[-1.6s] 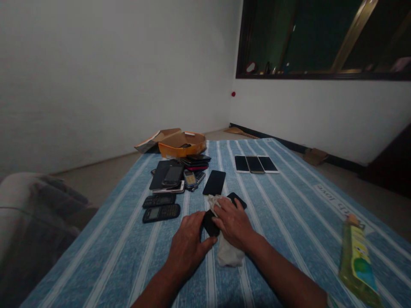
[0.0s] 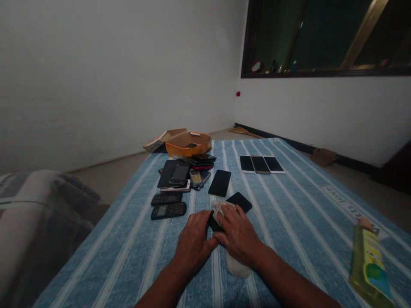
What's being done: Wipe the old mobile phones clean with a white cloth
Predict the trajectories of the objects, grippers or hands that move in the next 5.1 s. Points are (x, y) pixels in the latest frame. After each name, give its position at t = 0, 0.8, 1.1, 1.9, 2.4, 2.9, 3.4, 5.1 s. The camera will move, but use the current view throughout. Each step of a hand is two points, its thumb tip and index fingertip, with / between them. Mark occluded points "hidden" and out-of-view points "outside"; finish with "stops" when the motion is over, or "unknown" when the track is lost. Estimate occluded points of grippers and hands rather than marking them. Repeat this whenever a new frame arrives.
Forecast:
white cloth: (229, 240) (230, 243) (229, 242) (213, 225) (217, 223) (212, 226) (213, 231) (216, 221)
left hand: (216, 233)/(215, 216) (214, 238)/(214, 221) (213, 239)/(214, 221) (213, 241)/(216, 221) (211, 244)/(215, 223) (205, 243)/(216, 223) (207, 241)/(214, 223) (206, 233)/(211, 217)
right hand: (215, 234)/(213, 214) (221, 225)/(216, 214) (225, 226)/(214, 217) (218, 233)/(205, 229) (228, 223)/(223, 217) (221, 235)/(210, 225) (217, 237)/(207, 226) (219, 226)/(215, 227)

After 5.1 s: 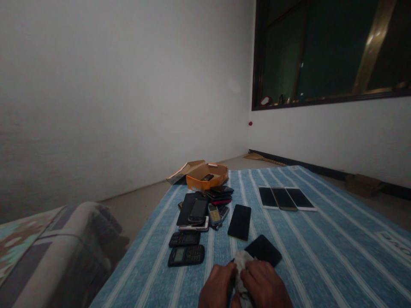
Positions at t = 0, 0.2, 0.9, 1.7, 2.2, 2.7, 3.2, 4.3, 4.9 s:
white cloth: (242, 272) (240, 274) (239, 272) (237, 272) (235, 273) (236, 266) (252, 249) (238, 287) (233, 287)
left hand: (231, 288)/(237, 266) (231, 293)/(237, 268) (223, 298)/(234, 264) (239, 302)/(235, 261) (234, 296)/(234, 262) (231, 296)/(233, 261) (236, 305)/(239, 263) outside/(234, 255) outside/(234, 251)
right hand: (247, 281)/(242, 281) (246, 286)/(240, 278) (247, 282)/(238, 277) (239, 287)/(235, 273) (238, 281)/(233, 270) (241, 278)/(230, 264) (263, 265)/(248, 250) (246, 303)/(228, 294) (242, 305)/(229, 299)

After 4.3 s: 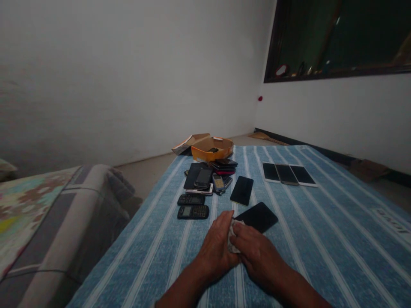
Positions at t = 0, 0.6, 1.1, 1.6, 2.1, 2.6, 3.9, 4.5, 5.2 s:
white cloth: (234, 236) (229, 237) (232, 237) (248, 221) (241, 218) (242, 215) (254, 210) (252, 217) (246, 225)
left hand: (234, 253)/(232, 214) (238, 265)/(232, 211) (239, 272)/(232, 214) (240, 271)/(235, 215) (239, 260)/(236, 215) (239, 257)/(239, 218) stops
right hand: (240, 248)/(225, 240) (236, 249)/(226, 244) (239, 252)/(227, 244) (254, 228)/(244, 221) (249, 227)/(237, 219) (250, 224)/(239, 217) (260, 216)/(252, 209) (258, 226)/(249, 217) (252, 237)/(245, 226)

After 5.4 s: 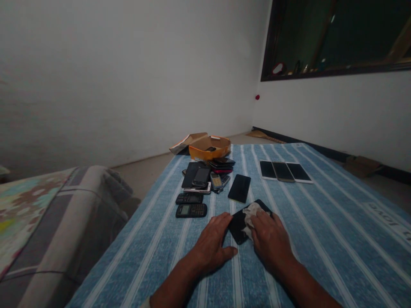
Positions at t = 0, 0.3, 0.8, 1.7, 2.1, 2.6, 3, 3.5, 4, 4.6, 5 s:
white cloth: (251, 217) (256, 215) (252, 221) (248, 226) (257, 219) (260, 217) (257, 219) (257, 219) (253, 223) (244, 230) (253, 226)
right hand: (256, 227)/(249, 220) (260, 227)/(255, 220) (258, 230)/(252, 223) (253, 236)/(248, 228) (260, 228)/(256, 221) (262, 225)/(259, 221) (260, 227)/(256, 223) (260, 227)/(257, 223) (256, 231)/(252, 226) (250, 241)/(242, 237) (260, 232)/(250, 232)

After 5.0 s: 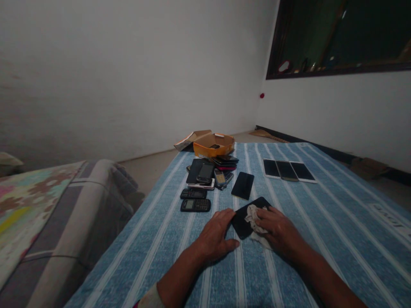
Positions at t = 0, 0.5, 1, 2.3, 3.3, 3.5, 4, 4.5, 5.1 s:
white cloth: (256, 222) (246, 225) (237, 230) (243, 224) (263, 220) (262, 219) (261, 218) (259, 217) (242, 228)
right hand: (262, 228)/(253, 227) (251, 234)/(244, 234) (236, 237)/(235, 241) (248, 231)/(243, 234) (271, 217)/(258, 211) (271, 214)/(260, 211) (268, 229)/(255, 218) (266, 224)/(257, 225) (246, 235)/(241, 238)

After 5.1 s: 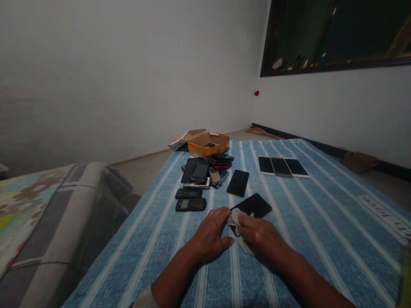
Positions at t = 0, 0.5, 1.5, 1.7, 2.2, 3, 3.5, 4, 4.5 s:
white cloth: (237, 225) (261, 212) (248, 219) (253, 216) (238, 219) (233, 213) (231, 211) (232, 211) (250, 200)
right hand: (241, 232)/(237, 235) (267, 214)/(259, 216) (254, 227)/(247, 219) (259, 223)/(253, 221) (243, 232)/(236, 227) (232, 224)/(227, 222) (228, 221)/(221, 215) (234, 221)/(226, 214) (252, 209)/(244, 207)

